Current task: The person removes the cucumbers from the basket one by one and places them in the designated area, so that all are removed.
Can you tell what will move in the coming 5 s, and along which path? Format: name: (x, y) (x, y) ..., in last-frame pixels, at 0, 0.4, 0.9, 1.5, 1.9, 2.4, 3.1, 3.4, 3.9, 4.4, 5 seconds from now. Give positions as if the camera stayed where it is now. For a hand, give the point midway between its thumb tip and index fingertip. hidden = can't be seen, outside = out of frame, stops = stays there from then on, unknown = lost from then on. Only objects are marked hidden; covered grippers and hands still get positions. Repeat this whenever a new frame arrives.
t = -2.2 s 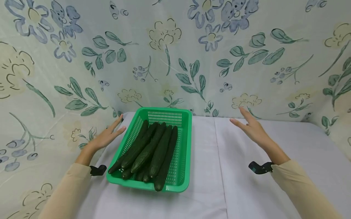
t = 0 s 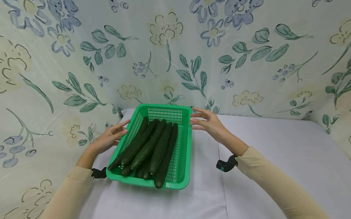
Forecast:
dark green cucumber: (160, 148) (160, 148) (160, 148) (160, 148) (160, 148) (160, 148) (160, 149) (160, 149) (161, 147) (161, 146) (167, 142)
right hand: (195, 114) (186, 116) (178, 119) (170, 126) (168, 128) (165, 132) (163, 134) (164, 133) (166, 132) (167, 129) (173, 123)

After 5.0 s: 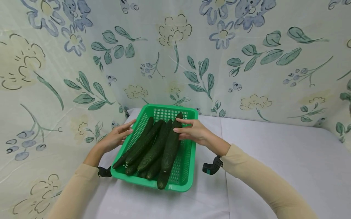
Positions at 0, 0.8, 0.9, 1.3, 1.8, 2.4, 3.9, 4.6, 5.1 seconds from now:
dark green cucumber: (172, 143) (190, 137) (193, 137) (200, 139) (204, 142) (207, 148) (208, 154) stops
right hand: (179, 124) (196, 119) (199, 119) (206, 121) (210, 126) (211, 132) (209, 141) (210, 140) (214, 128)

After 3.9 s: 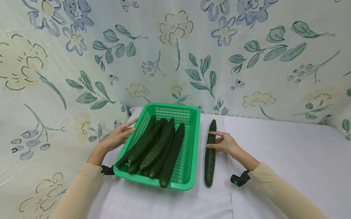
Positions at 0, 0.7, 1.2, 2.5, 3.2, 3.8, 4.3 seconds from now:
right hand: (211, 140) (212, 139) (217, 126) (186, 116) (176, 127) (176, 133) (176, 135)

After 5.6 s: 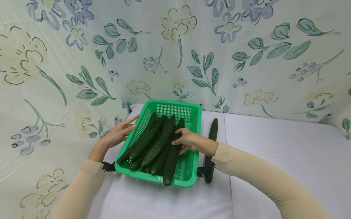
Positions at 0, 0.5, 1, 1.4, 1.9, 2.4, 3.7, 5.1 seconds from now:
long dark green cucumber: (174, 151) (174, 150) (175, 147) (177, 146) (183, 144) (192, 142) (219, 146) (227, 153)
right hand: (176, 138) (176, 136) (177, 133) (179, 130) (184, 125) (193, 122) (221, 129) (231, 139)

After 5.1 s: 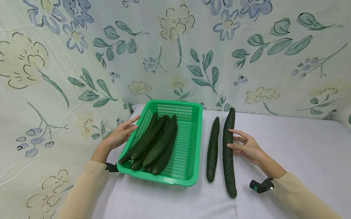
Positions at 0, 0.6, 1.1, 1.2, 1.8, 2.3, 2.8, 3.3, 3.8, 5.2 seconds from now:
long dark green cucumber: (228, 152) (228, 152) (228, 152) (229, 152) (229, 153) (231, 155) (233, 156) (232, 142) stops
right hand: (232, 137) (232, 138) (232, 139) (232, 139) (232, 138) (236, 139) (240, 141) (243, 132) (236, 117) (187, 108)

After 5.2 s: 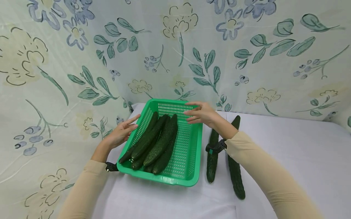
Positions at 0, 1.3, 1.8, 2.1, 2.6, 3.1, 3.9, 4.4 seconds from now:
dark green cucumber: (162, 142) (162, 142) (162, 142) (162, 142) (163, 142) (164, 140) (165, 138) (165, 135)
right hand: (188, 108) (172, 122) (170, 125) (169, 125) (170, 126) (171, 125) (172, 121) (174, 118)

